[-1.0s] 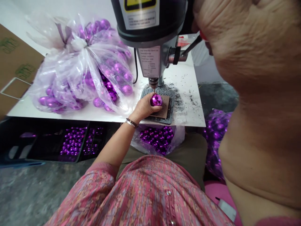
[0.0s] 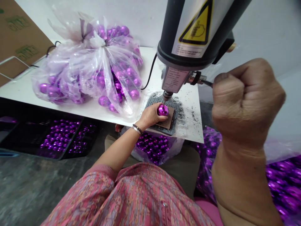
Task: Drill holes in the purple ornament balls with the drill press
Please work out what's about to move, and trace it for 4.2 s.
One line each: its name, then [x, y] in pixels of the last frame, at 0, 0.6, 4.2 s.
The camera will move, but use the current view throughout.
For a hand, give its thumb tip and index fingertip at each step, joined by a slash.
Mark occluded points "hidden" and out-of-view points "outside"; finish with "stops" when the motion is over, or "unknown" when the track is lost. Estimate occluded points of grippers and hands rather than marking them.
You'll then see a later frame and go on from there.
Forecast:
drill press feed lever with red knob: [210, 84] [205, 90] [218, 79]
left hand: [166, 117]/[164, 106] [165, 116]/[164, 105] [141, 107]/[144, 105]
right hand: [226, 75]/[219, 87] [207, 98]/[203, 101] [260, 28]/[225, 80]

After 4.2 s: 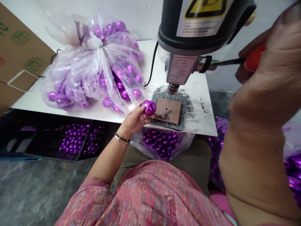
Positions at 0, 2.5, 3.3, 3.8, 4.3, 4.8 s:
drill press feed lever with red knob: [238, 61] [239, 63] [231, 65] [219, 75] [214, 85] [238, 58]
shiny purple ornament ball: [149, 108] [167, 105] [168, 106] [168, 105] [169, 105] [165, 111]
left hand: [146, 105]/[149, 102] [168, 112]/[167, 97] [170, 112]/[167, 99] [171, 112]/[167, 99] [171, 112]/[168, 100] [168, 117]/[165, 103]

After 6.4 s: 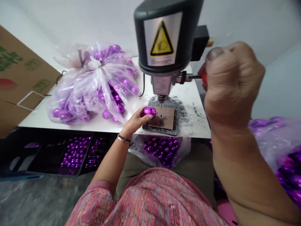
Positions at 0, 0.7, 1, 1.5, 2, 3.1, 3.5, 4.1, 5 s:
drill press feed lever with red knob: [198, 77] [200, 76] [200, 78] [193, 82] [192, 92] [200, 74] [200, 74] [200, 75] [204, 77]
shiny purple ornament ball: [150, 112] [160, 113] [161, 112] [162, 113] [163, 113] hidden hidden hidden hidden
shiny purple ornament ball: [120, 109] [120, 109] [120, 109] [120, 109] [120, 109] [120, 109] [125, 109] [134, 111] [158, 110]
left hand: [153, 115]/[152, 109] [160, 119]/[161, 105] [164, 117]/[162, 104] [167, 118]/[164, 108] [167, 118]/[163, 107] [163, 145]/[161, 129] [122, 107]/[123, 105] [131, 109]/[133, 104] [162, 113]/[155, 108]
right hand: [217, 47]/[211, 74] [219, 46]/[215, 71] [217, 50]/[217, 74] [198, 81]/[200, 92] [194, 100]/[191, 104] [219, 36]/[219, 63] [219, 39]/[219, 69] [218, 40]/[220, 68] [240, 22]/[225, 66]

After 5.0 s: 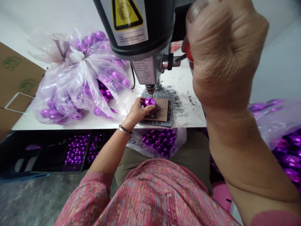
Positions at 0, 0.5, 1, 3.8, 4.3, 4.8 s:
drill press feed lever with red knob: [184, 56] [183, 59] [177, 65] hidden hidden hidden
shiny purple ornament ball: [150, 103] [155, 105] [156, 105] hidden hidden hidden
shiny purple ornament ball: [98, 111] [98, 111] [98, 111] [98, 111] [107, 116] [118, 116]
left hand: [154, 106]/[147, 101] [160, 111]/[156, 97] [161, 109]/[155, 99] [93, 108]/[89, 104] [115, 118]/[113, 108] [130, 113]/[129, 107]

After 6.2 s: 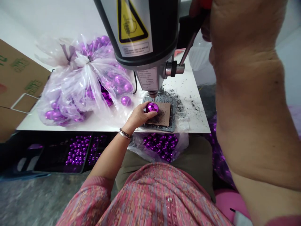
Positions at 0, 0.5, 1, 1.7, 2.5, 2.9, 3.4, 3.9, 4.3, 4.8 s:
drill press feed lever with red knob: hidden hidden hidden [178, 81] [188, 71] [186, 74] [185, 76] [184, 79] [186, 78] [188, 65]
shiny purple ornament ball: [152, 109] [157, 109] [158, 109] [157, 109] [154, 121] hidden hidden hidden hidden hidden
shiny purple ornament ball: [126, 101] [126, 101] [126, 101] [126, 101] [126, 101] [126, 101] [128, 100] [127, 115] [144, 116] [150, 109]
left hand: [156, 113]/[153, 103] [159, 115]/[158, 105] [161, 116]/[159, 104] [161, 115]/[159, 107] [160, 129]/[157, 115] [115, 107]/[116, 102] [131, 103]/[129, 99] [124, 118]/[125, 107] [149, 121]/[143, 108] [151, 108]/[151, 102]

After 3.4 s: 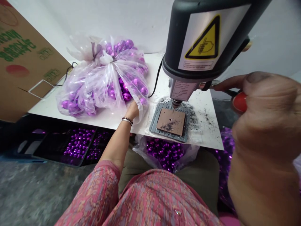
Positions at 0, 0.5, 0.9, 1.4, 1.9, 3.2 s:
drill press feed lever with red knob: [230, 93] [228, 95] [229, 95] [232, 83] [236, 86] [219, 100]
shiny purple ornament ball: [142, 102] [143, 117] [158, 121] [165, 115] [168, 115] [171, 116]
left hand: [145, 105]/[143, 101] [141, 119]/[141, 108] [162, 127]/[158, 112] [166, 114]/[165, 108] [170, 117]/[167, 107] [176, 123]/[173, 111]
right hand: [250, 79]/[222, 103] [249, 83]/[222, 104] [246, 79]/[214, 95] [245, 56]/[226, 79] [275, 37]/[226, 83] [219, 108]/[208, 116]

